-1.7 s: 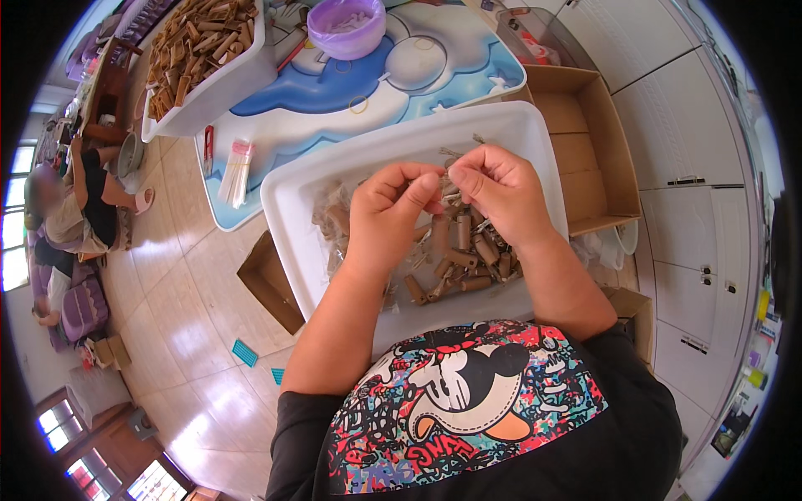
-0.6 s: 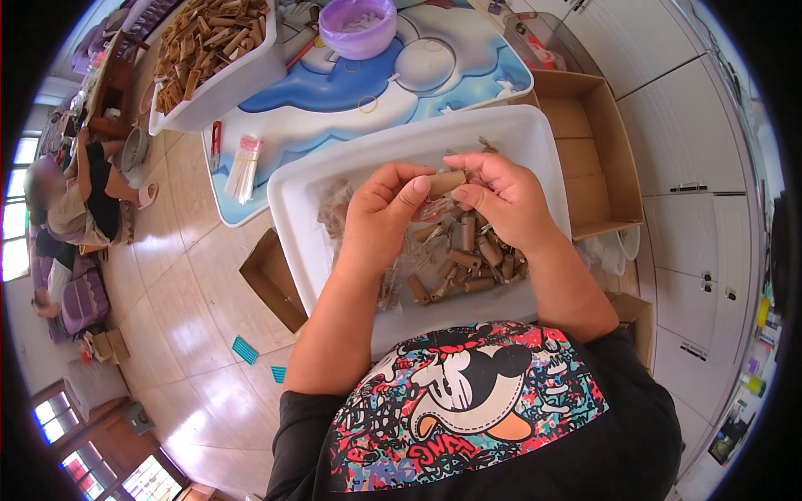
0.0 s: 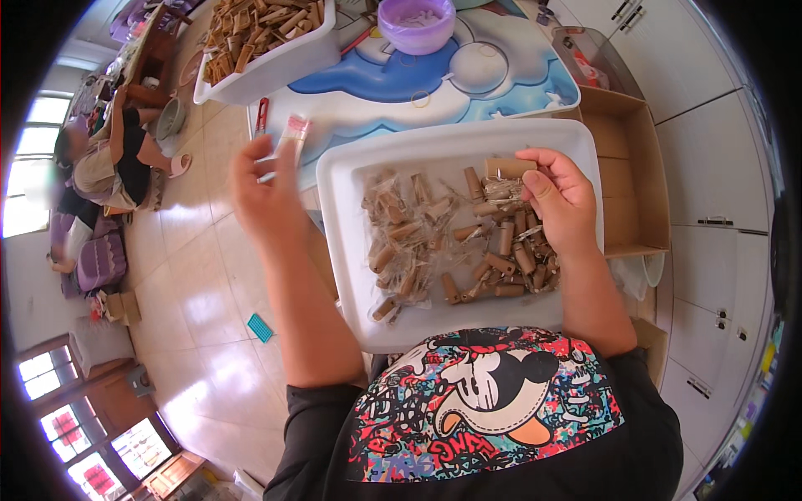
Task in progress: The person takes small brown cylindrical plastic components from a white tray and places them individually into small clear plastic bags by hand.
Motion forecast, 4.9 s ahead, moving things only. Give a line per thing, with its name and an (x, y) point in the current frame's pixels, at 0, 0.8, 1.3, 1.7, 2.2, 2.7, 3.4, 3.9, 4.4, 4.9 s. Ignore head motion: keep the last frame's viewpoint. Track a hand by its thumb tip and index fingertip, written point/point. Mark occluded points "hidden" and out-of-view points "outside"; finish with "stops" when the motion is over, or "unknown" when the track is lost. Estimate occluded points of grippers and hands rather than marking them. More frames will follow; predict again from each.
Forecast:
brown plastic cylinder with cord: (509, 168) (479, 184) (498, 168) (485, 185) (465, 216) (441, 227) (463, 244) (467, 242) (449, 229) (450, 234)
small clear plastic bag: hidden (269, 170) (383, 212) (430, 215) (454, 243) (447, 231) (463, 242) (467, 243) (452, 225) (453, 228)
left hand: (289, 144)/(273, 142) (262, 178)/(261, 179) (354, 200)/(351, 205) (404, 218)/(398, 220) (456, 231)/(458, 219) (438, 210)/(444, 201) (457, 218)/(464, 205) (460, 225)/(468, 217) (428, 205)/(433, 198) (427, 208)/(432, 201)
right hand: (525, 174)/(519, 156) (496, 189)/(490, 168) (507, 183)/(508, 159) (500, 202)/(508, 178) (481, 220)/(474, 197) (468, 225)/(464, 203) (467, 216)/(466, 194) (465, 206)/(473, 204) (485, 189)/(476, 193) (475, 203)/(472, 207)

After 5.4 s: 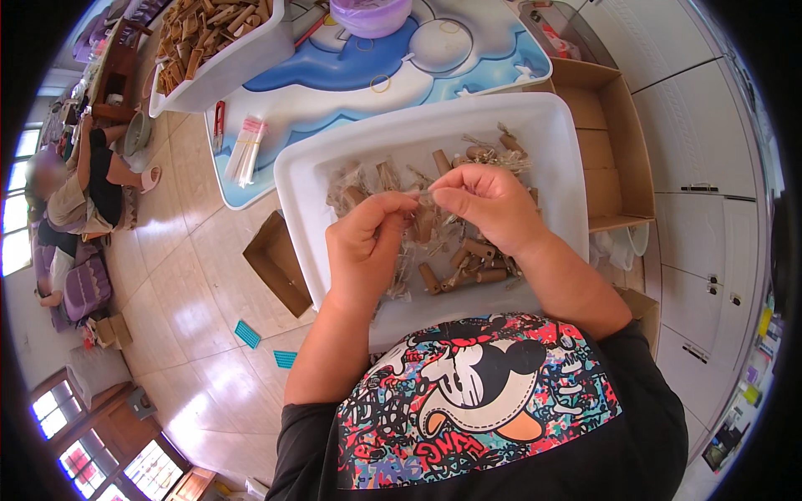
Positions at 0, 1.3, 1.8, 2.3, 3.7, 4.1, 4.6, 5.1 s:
left hand: (396, 209)/(409, 202) (476, 176)/(486, 151) (487, 145)/(479, 128) (467, 127)/(467, 135) (465, 126)/(471, 109) (476, 140)/(471, 126) (449, 142)/(448, 131) (457, 130)/(450, 123)
right hand: (440, 189)/(434, 191) (522, 143)/(523, 140) (517, 139)/(517, 141) (504, 148)/(501, 142) (558, 117)/(547, 119) (528, 134)/(521, 138) (518, 143)/(519, 143) (532, 136)/(526, 140)

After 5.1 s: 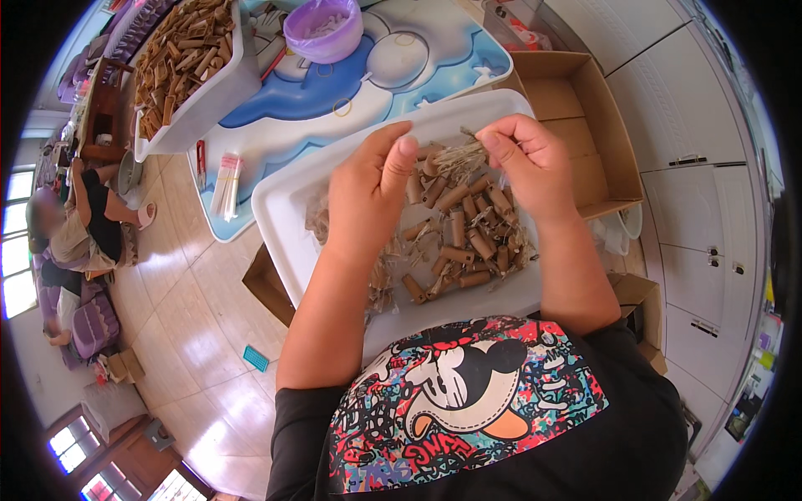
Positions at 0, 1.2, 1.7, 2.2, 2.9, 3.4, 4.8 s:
brown plastic cylinder with cord: hidden (419, 174) (407, 186) (413, 184) (419, 177) (416, 177) (405, 210)
small clear plastic bag: hidden hidden hidden hidden (232, 188) (225, 212) (401, 229)
left hand: (411, 141)/(408, 134) (426, 189)/(429, 183) (407, 189)/(396, 165) (404, 186)/(409, 174) (231, 198)/(220, 211) (211, 219)/(211, 217) (401, 231)/(406, 221)
right hand: (487, 135)/(483, 139) (453, 171)/(455, 173) (450, 196)/(450, 190) (432, 193)/(425, 169) (433, 185)/(426, 163) (431, 188)/(426, 164) (428, 207)/(418, 187)

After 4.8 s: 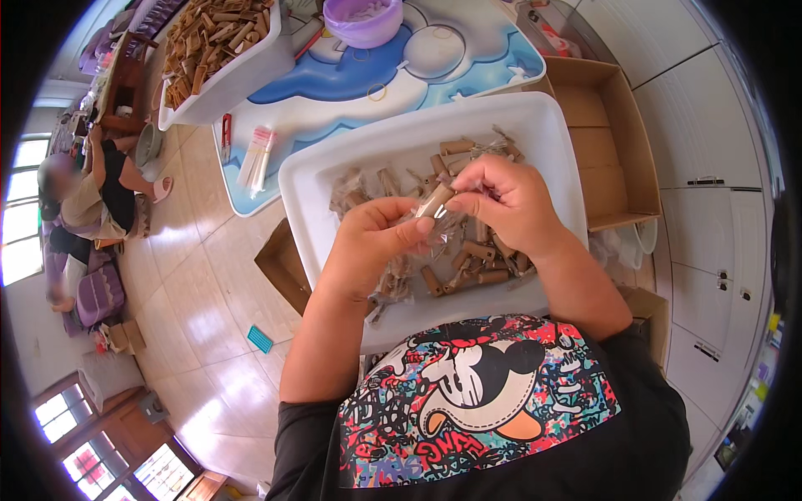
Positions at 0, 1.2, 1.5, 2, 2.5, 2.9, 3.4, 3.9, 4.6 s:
brown plastic cylinder with cord: (434, 202) (440, 231) (430, 223) (422, 217) (427, 221) (424, 217) hidden hidden hidden
small clear plastic bag: (427, 220) (442, 230) (435, 218) (425, 212) (428, 215) (427, 213) hidden hidden hidden
left hand: (428, 223)/(433, 214) (434, 206)/(441, 193) (422, 200)/(430, 190) (399, 193)/(404, 186) (393, 200)/(404, 197) (393, 193)/(398, 180) (351, 210)/(351, 189) (432, 220)/(436, 209) (430, 193)/(430, 183)
right hand: (457, 201)/(448, 181) (442, 193)/(445, 185) (502, 130)/(493, 137) (440, 189)/(437, 184) (445, 174)/(441, 181) (442, 186)/(441, 187) (486, 198)/(480, 188) (593, 151)/(586, 164) (595, 240)/(594, 232)

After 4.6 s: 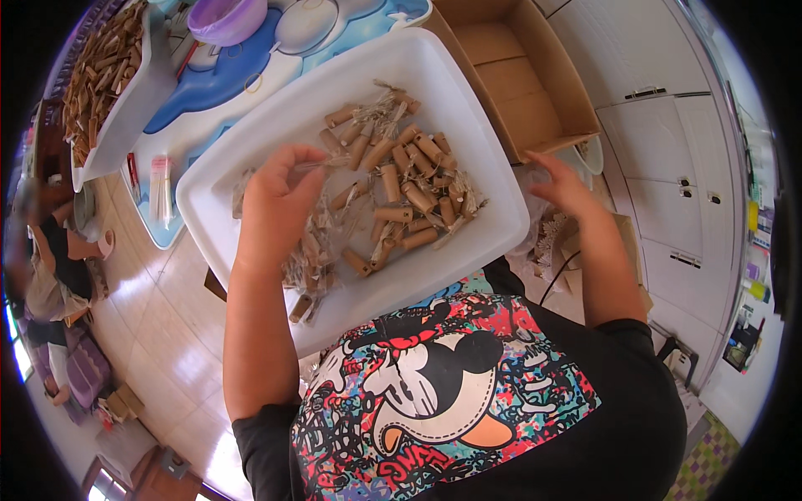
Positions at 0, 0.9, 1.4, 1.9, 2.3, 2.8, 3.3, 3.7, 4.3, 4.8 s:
brown plastic cylinder with cord: hidden (310, 193) (314, 183) (327, 156) (316, 164) (317, 131) (311, 154) (317, 196) (295, 198) (293, 201)
small clear plastic bag: hidden hidden hidden hidden (165, 193) (257, 202) (290, 208) (311, 217) (304, 199) (304, 193)
left hand: (320, 171)/(320, 159) (332, 193)/(322, 160) (300, 173)/(316, 170) (170, 183)/(157, 189) (160, 215)/(161, 218) (243, 209)/(245, 217) (268, 213)/(265, 217) (315, 219)/(312, 197) (296, 194)/(304, 173) (295, 186)/(299, 176)
right hand: (532, 172)/(530, 163) (329, 139)/(318, 144) (341, 175)/(329, 163) (347, 157)/(336, 139) (336, 166)/(326, 146) (340, 145)/(331, 116) (348, 156)/(327, 136) (343, 190)/(323, 172) (320, 183)/(307, 162) (334, 186)/(336, 159)

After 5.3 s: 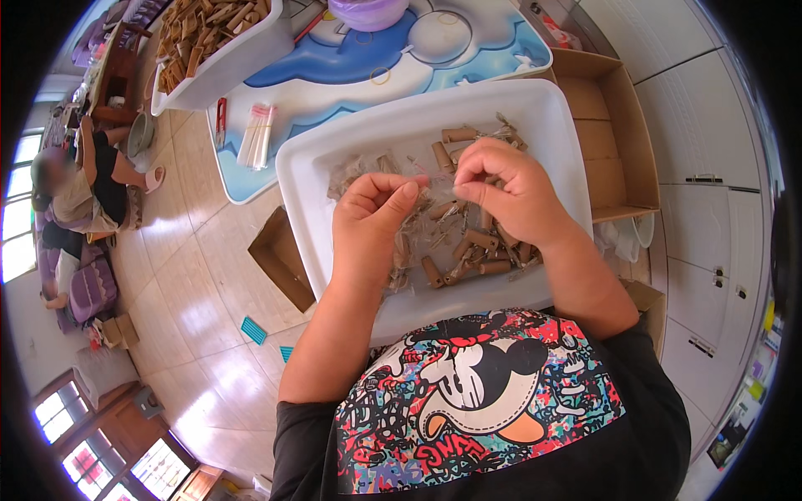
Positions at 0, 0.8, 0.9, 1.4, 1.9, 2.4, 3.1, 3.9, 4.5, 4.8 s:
brown plastic cylinder with cord: (411, 213) (437, 221) (439, 226) (434, 219) (431, 219) (435, 220) (428, 219) hidden hidden hidden
small clear plastic bag: (426, 200) (439, 219) (440, 224) (438, 213) (435, 211) (435, 211) (431, 212) hidden hidden hidden
left hand: (409, 186)/(410, 183) (427, 190)/(435, 180) (431, 194)/(438, 181) (423, 193)/(425, 186) (410, 191)/(410, 187) (408, 188)/(411, 181) (404, 186)/(408, 185) (439, 217)/(433, 210) (446, 198)/(445, 187) (444, 183)/(445, 175)
right hand: (460, 191)/(463, 181) (450, 183)/(454, 176) (443, 183)/(451, 174) (532, 117)/(520, 112) (458, 180)/(452, 174) (460, 173)/(452, 174) (448, 186)/(445, 190) (479, 156)/(474, 158) (465, 172)/(465, 175) (474, 173)/(468, 169)

